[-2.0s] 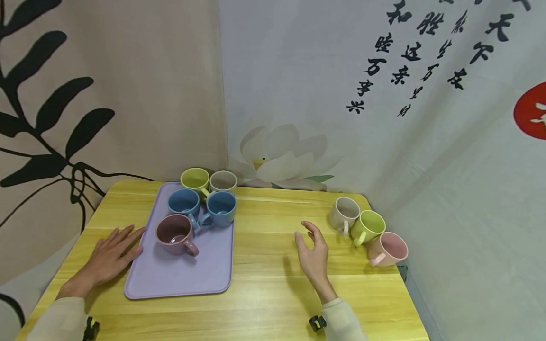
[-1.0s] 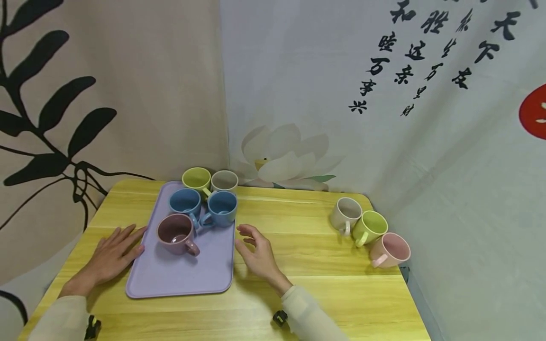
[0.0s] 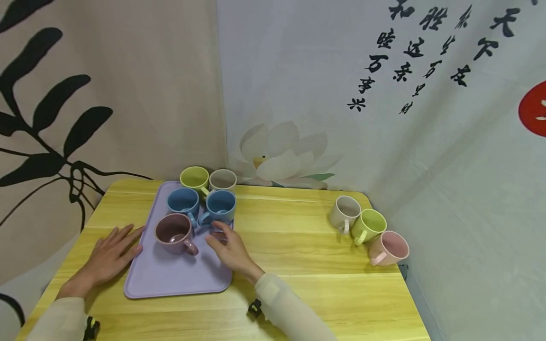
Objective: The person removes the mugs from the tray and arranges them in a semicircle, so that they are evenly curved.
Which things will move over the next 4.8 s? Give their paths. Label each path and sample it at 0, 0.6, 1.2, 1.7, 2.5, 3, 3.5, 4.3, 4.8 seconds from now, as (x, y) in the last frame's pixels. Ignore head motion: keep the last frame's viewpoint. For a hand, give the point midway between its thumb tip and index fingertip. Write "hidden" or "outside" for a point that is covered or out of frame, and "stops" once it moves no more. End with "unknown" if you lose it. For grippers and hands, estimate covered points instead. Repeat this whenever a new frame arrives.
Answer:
blue mug: (220, 207) (220, 207) (220, 208) (221, 210) (230, 208) (248, 206) (271, 207) (296, 206) (308, 207)
right hand: (205, 229) (195, 224) (198, 228) (211, 231) (226, 231) (243, 229) (265, 227) (289, 224) (301, 223)

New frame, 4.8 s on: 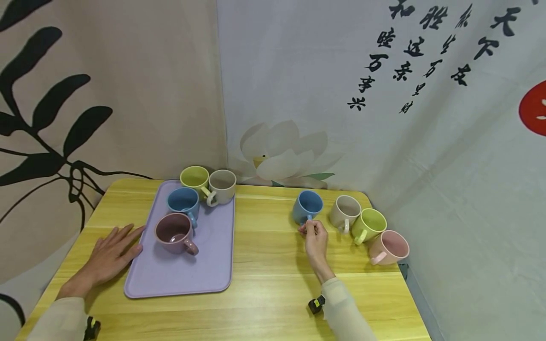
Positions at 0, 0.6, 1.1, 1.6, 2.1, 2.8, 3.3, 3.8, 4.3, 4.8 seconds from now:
blue mug: (308, 207) (317, 205) stops
right hand: (301, 223) (311, 221) (314, 219) (317, 218) (318, 219) (322, 221) (297, 221) (269, 225) (244, 232) (219, 235)

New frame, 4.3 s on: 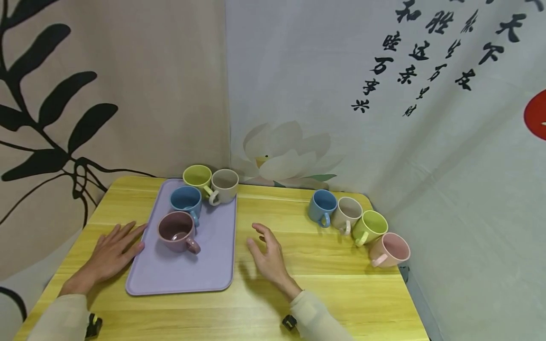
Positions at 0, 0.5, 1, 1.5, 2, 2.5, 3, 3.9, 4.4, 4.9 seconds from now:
dark mauve mug: (177, 230) (177, 230) (177, 230) (177, 230) (178, 233) (193, 238) (221, 228) (271, 212) (286, 205) (290, 204)
right hand: (246, 231) (222, 234) (197, 244) (188, 249) (188, 253) (206, 256) (232, 247) (276, 229) (288, 222) (291, 219)

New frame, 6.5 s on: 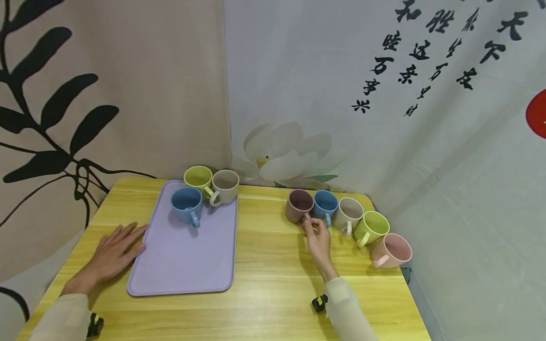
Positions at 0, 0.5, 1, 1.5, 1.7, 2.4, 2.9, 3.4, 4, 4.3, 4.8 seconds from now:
blue mug: (188, 205) (188, 205) (188, 205) (188, 205) (188, 205) (188, 205) (188, 205) (188, 205) (190, 210) (194, 215) (212, 209)
right hand: (302, 221) (305, 220) (282, 222) (266, 221) (255, 220) (218, 220) (199, 221) (188, 222) (193, 226) (200, 229) (218, 227)

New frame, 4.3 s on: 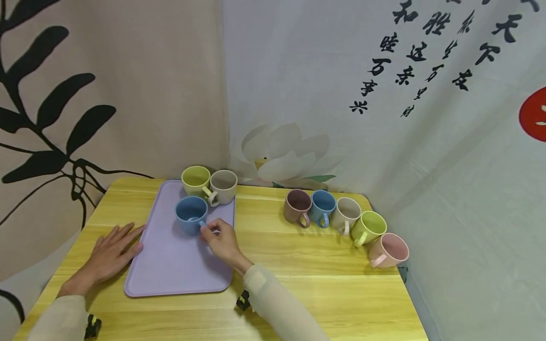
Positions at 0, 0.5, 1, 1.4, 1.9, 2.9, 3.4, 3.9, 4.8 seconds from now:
blue mug: (192, 215) (210, 209) (231, 212) (253, 216) (274, 217) (278, 219) stops
right hand: (198, 230) (216, 227) (240, 230) (261, 233) (279, 233) (285, 233) (285, 234) (291, 231) (267, 217)

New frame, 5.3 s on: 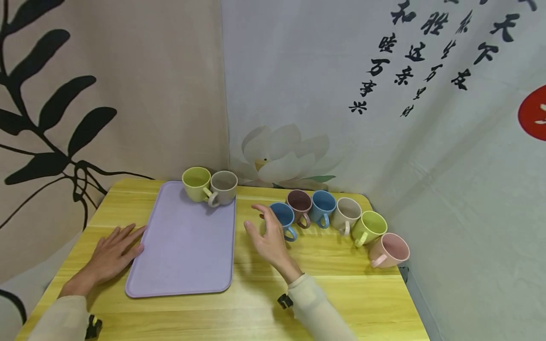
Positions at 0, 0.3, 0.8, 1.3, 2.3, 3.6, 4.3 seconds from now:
light grey mug: (224, 188) (224, 188) (224, 188) (224, 188) (224, 188) (230, 193) (232, 212)
right hand: (244, 213) (233, 212) (219, 208) (209, 208) (204, 205) (228, 209) (239, 231)

